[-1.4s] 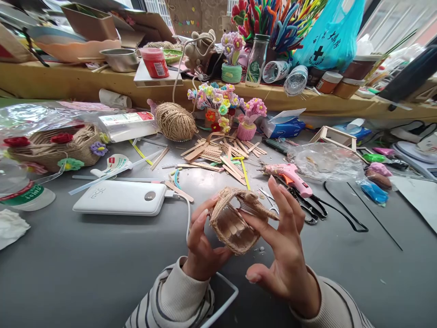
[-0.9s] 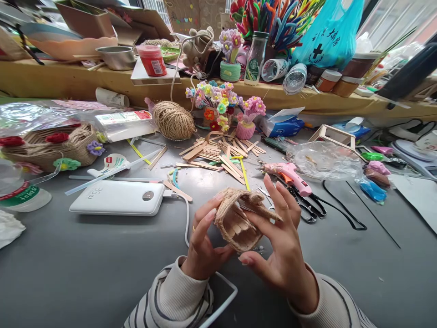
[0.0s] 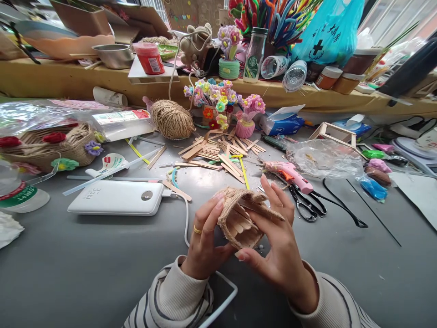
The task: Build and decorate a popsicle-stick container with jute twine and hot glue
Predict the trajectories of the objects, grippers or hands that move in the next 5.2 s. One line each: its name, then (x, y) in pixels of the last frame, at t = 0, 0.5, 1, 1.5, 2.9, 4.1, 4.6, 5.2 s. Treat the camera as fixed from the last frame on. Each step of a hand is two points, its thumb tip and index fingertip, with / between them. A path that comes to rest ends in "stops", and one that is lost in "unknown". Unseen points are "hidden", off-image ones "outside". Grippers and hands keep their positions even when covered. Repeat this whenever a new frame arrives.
twine-trimmed popsicle-stick container: (242, 219) (241, 217) (237, 214) (235, 211) (237, 210) (239, 220) stops
left hand: (244, 242)/(225, 205) (243, 242)/(226, 202) (242, 245)/(218, 198) (241, 231)/(217, 195) (241, 226)/(218, 196) (241, 230)/(231, 204) (243, 230)/(232, 205) (244, 234)/(235, 209)
right hand: (234, 256)/(238, 206) (233, 255)/(238, 207) (233, 251)/(240, 213) (227, 247)/(237, 207) (247, 251)/(246, 214) (257, 221)/(247, 223) (252, 229)/(248, 224) (252, 230)/(250, 233)

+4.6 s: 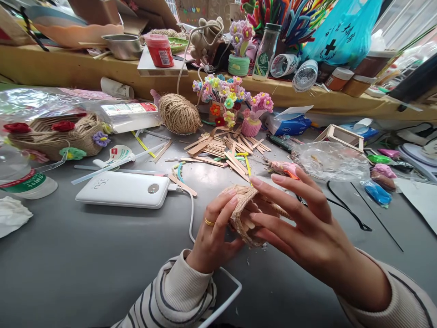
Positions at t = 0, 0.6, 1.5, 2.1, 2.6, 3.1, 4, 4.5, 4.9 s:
twine-trimmed popsicle-stick container: (247, 216) (246, 216) (247, 216) (243, 207) (291, 255) stops
left hand: (248, 227)/(241, 202) (250, 231)/(244, 205) (249, 229)/(241, 201) (240, 223)/(210, 185) (227, 192)/(209, 205) (233, 183)/(219, 191) (239, 172)/(224, 177) (232, 160)/(221, 150) (240, 174)/(225, 179)
right hand: (260, 226)/(257, 221) (260, 227)/(258, 230) (253, 221)/(255, 228) (307, 204)/(299, 200) (307, 197)/(296, 192) (322, 188)/(312, 183) (315, 187)/(306, 183) (315, 188)/(308, 182) (312, 189)/(306, 183)

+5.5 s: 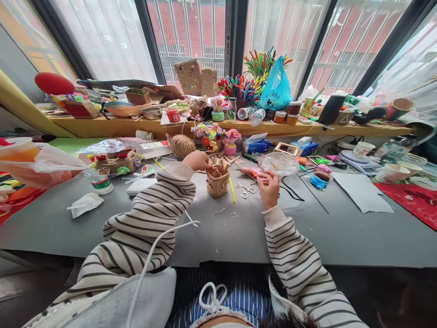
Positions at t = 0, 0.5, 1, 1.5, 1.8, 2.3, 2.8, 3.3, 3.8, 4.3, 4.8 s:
left hand: (212, 166)/(209, 164) (213, 172)/(211, 170) (215, 167)/(208, 172) (206, 163)/(201, 174) (206, 160)/(206, 160) (218, 159)/(219, 159) (220, 162)/(220, 164) (222, 166)/(218, 168) (224, 167)/(222, 170) (222, 167)/(219, 170) (187, 152)/(188, 152)
right hand: (258, 176)/(258, 176) (258, 177)/(257, 176) (257, 176)/(256, 176) (259, 177)/(256, 182) (257, 180)/(254, 185) (254, 182)/(252, 189) (253, 184)/(250, 190) (253, 185)/(250, 191) (253, 185)/(251, 191) (259, 179)/(259, 180) (262, 178)/(264, 179)

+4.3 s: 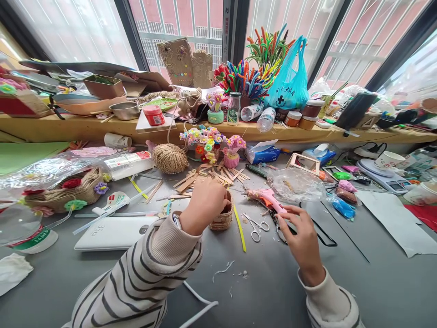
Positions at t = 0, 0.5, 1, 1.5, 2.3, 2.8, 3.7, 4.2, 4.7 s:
pink hot glue gun: (267, 198) (270, 198) (272, 197) (272, 197) (271, 195) (276, 194) (303, 189) (295, 192) (293, 194)
short piece of jute twine: hidden hidden hidden hidden hidden hidden hidden (194, 153) (141, 132)
left hand: (227, 200)/(223, 202) (174, 183)/(177, 177) (120, 205)/(125, 202) (170, 177)/(164, 162) (211, 178)/(213, 180) (206, 171)/(208, 171) (196, 164)/(189, 165) (187, 138)/(182, 144) (120, 96)/(118, 97)
right hand: (280, 217)/(277, 215) (277, 204)/(278, 204) (289, 207)/(288, 204) (280, 216)/(279, 213) (281, 215)/(278, 212) (288, 205)/(288, 201) (313, 201)/(312, 200) (303, 204)/(304, 202) (300, 208)/(303, 205)

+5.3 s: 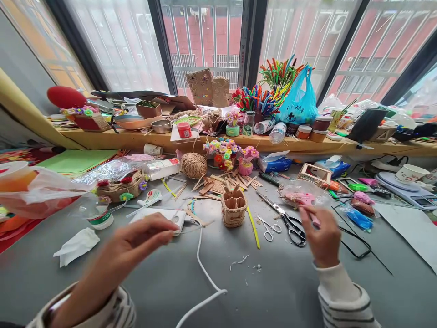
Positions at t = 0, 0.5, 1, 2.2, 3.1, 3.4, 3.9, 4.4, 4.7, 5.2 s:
short piece of jute twine: (193, 229) (219, 259) (226, 266) (243, 240) (235, 238) (239, 217) (239, 210) stops
left hand: (172, 235)/(176, 233) (199, 262)/(204, 262) (223, 261)/(225, 258) (231, 240)/(228, 248) (228, 237)/(225, 245) (229, 219)/(225, 220) (230, 214)/(227, 216) (230, 212)/(227, 213) stops
right hand: (301, 212)/(300, 208) (235, 262)/(233, 263) (232, 275)/(231, 254) (256, 230)/(255, 242) (247, 245)/(243, 239) (253, 218)/(255, 222) (249, 214)/(250, 210) (250, 211)/(251, 213) stops

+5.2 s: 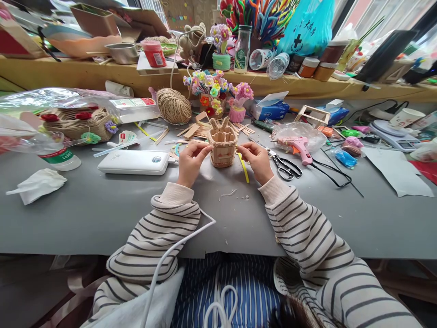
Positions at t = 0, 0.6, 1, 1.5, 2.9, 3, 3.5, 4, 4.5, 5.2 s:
short piece of jute twine: (224, 145) (224, 144) (224, 145) (224, 145) (223, 145) (223, 145) (222, 144) (222, 144) (222, 145) (214, 162)
left hand: (212, 147)/(211, 149) (211, 147)/(210, 148) (211, 147)/(210, 149) (211, 147)/(210, 148) (207, 146)/(206, 150) (206, 146)/(205, 150) (205, 145)/(203, 149) (204, 145)/(203, 149) (205, 145)/(204, 148) (192, 150)/(195, 153)
right hand: (237, 147)/(238, 150) (237, 146)/(239, 150) (237, 147)/(238, 150) (237, 147)/(239, 149) (237, 147)/(237, 149) (237, 147)/(237, 149) (236, 146)/(237, 148) (236, 146)/(237, 147) (237, 146)/(237, 148) (234, 161)/(236, 163)

